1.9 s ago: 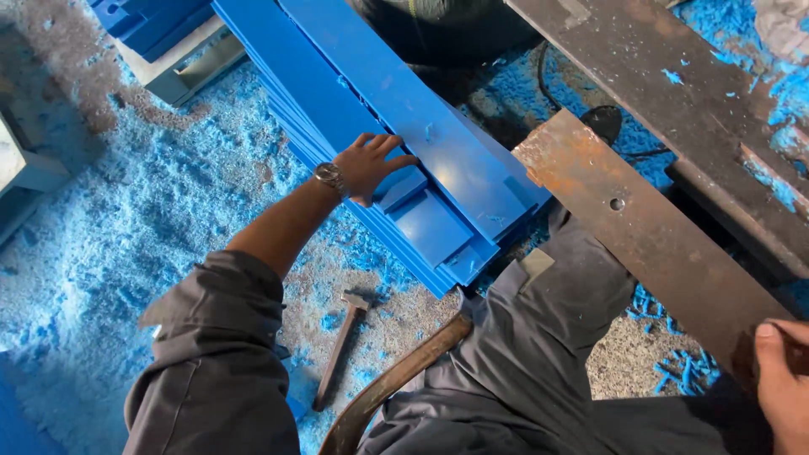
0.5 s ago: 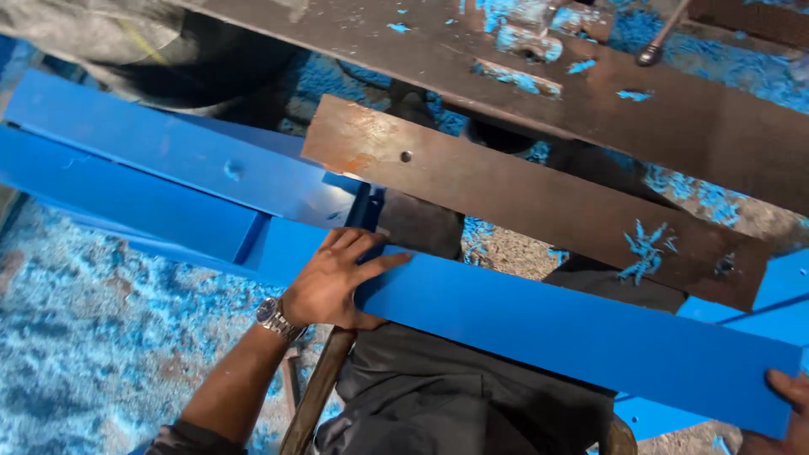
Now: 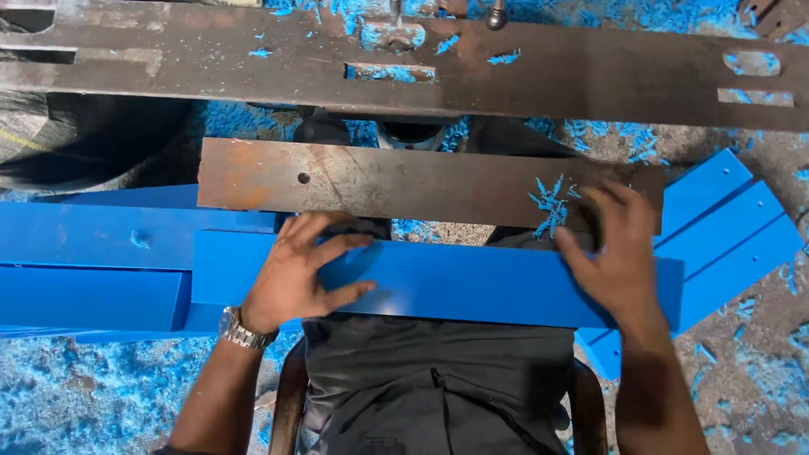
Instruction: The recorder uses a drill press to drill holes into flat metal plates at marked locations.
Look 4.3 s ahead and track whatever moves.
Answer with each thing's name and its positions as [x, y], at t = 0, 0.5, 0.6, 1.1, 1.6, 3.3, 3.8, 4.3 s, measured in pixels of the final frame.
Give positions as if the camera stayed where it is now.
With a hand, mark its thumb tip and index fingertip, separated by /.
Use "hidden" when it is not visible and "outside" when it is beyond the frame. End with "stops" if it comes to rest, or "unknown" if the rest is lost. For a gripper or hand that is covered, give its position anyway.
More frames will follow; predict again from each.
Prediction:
rusty steel template plate with two holes: [430, 185] [430, 185] [430, 185] [426, 179] [414, 206] [410, 267] [457, 293] [455, 292]
left hand: [366, 290]/[366, 243] [311, 182]/[298, 146] [266, 173]/[246, 147] [202, 163]/[191, 160] [152, 189]/[150, 186] [172, 245]/[168, 247] [207, 267]/[201, 261] [271, 268]/[225, 235]
right hand: [562, 234]/[592, 193] [594, 175]/[592, 145] [671, 168]/[686, 150] [648, 178]/[640, 188] [680, 210]/[672, 223] [644, 269]/[653, 275] unknown

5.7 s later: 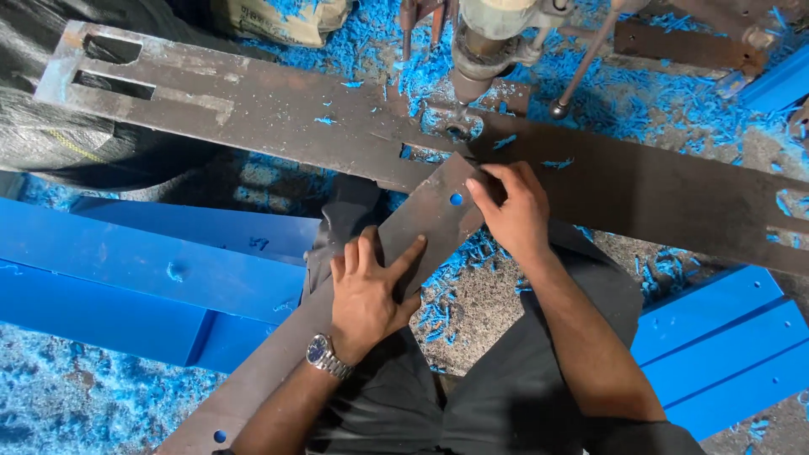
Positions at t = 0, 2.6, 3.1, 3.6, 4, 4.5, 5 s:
rusty steel template plate with two holes: [331, 318] [352, 250] [352, 243] [355, 246] [353, 247] [357, 242] [359, 242]
drill press feed handle with black knob: [585, 63] hidden [665, 28] [655, 48] [637, 47] [597, 95] [595, 94]
left hand: [418, 300]/[422, 239] [459, 189]/[443, 127] [455, 187]/[438, 126] [455, 198]/[436, 135] [452, 195]/[432, 132] [453, 191]/[431, 125] [456, 190]/[425, 125]

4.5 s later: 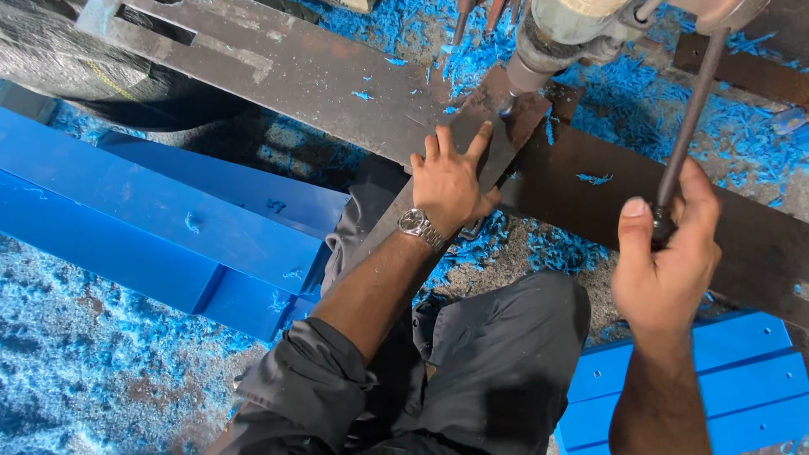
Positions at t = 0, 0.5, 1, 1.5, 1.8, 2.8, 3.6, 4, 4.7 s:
drill press feed handle with black knob: [690, 126] [690, 124] [682, 115] [672, 108] [671, 106] [671, 88] [679, 72] [690, 57] [715, 26]
right hand: [633, 204]/[681, 171] [627, 202]/[674, 170] [613, 189]/[621, 188] [600, 175]/[617, 189] [598, 176]/[616, 190] [602, 139]/[632, 134] [614, 110]/[666, 104] [627, 95]/[680, 82] [654, 69]/[684, 53]

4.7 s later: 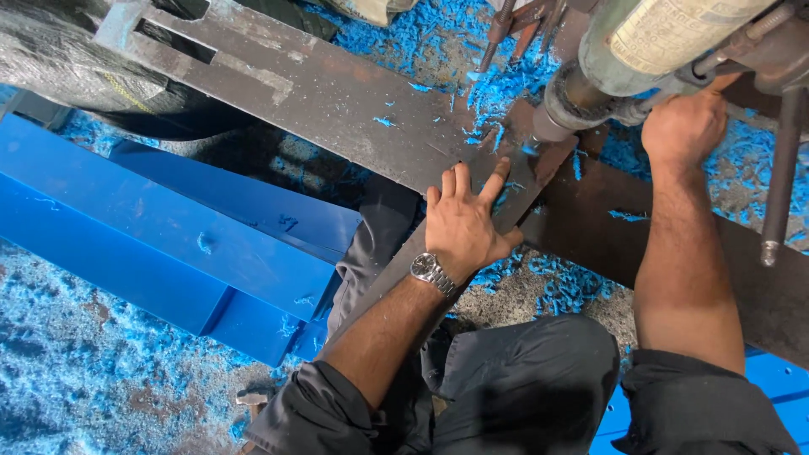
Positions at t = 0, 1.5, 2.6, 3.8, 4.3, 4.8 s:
drill press feed handle with black knob: [746, 63] [786, 186] [747, 149] [745, 102] [698, 266] [698, 266]
left hand: [520, 239]/[506, 158] [518, 240]/[504, 162] [519, 239]/[503, 158] [517, 243]/[503, 158] [518, 242]/[498, 164] [514, 262]/[503, 177]
right hand: [679, 102]/[711, 88] [745, 112]/[722, 137] [728, 108]/[712, 130] [754, 73]/[724, 83] unknown

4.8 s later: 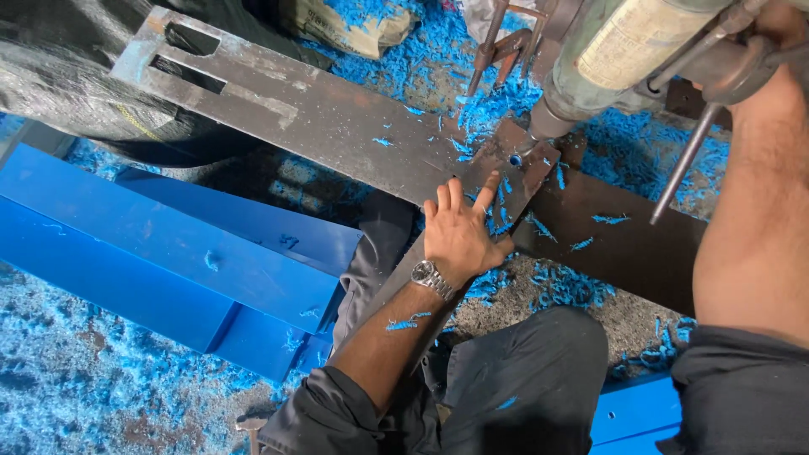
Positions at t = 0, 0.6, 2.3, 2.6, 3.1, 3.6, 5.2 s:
rusty steel template plate with two holes: [398, 276] [399, 355] [600, 403] [487, 359] [327, 331] [366, 313] [423, 254]
long blue plastic strip: hidden hidden [586, 336] [507, 317] hidden hidden hidden
left hand: [508, 243]/[492, 166] [550, 348]/[576, 281] [498, 391]/[452, 326] [373, 345]/[338, 323] [240, 335]/[219, 348] [366, 350]/[329, 286] [480, 281]/[502, 216]
right hand: outside [600, 231]/[614, 235] outside [602, 363]/[581, 329] [429, 309]/[412, 313] [410, 304]/[404, 310] unknown

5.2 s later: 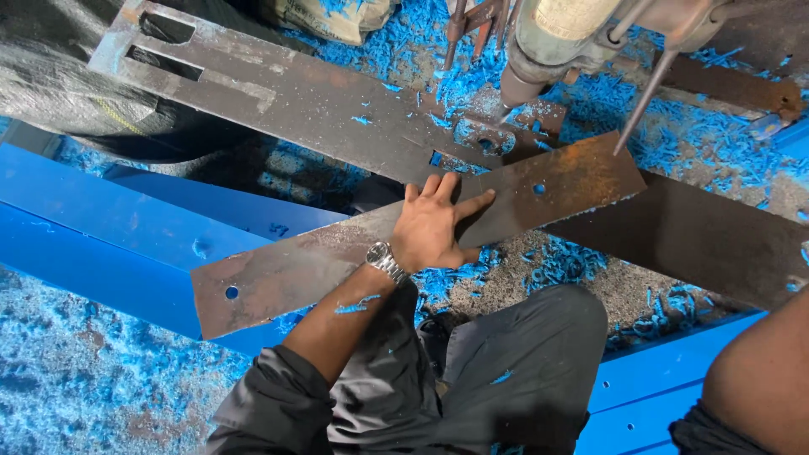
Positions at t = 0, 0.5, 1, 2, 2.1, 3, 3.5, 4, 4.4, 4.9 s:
rusty steel template plate with two holes: [417, 234] [398, 222] [389, 220] stops
drill press feed handle with black knob: hidden hidden [750, 54] [651, 111] [651, 111] [634, 110] [635, 97] [636, 95] [637, 90] [640, 78]
left hand: [474, 258]/[493, 194] [462, 223]/[467, 155] [465, 214]/[459, 146] [476, 201]/[458, 133] stops

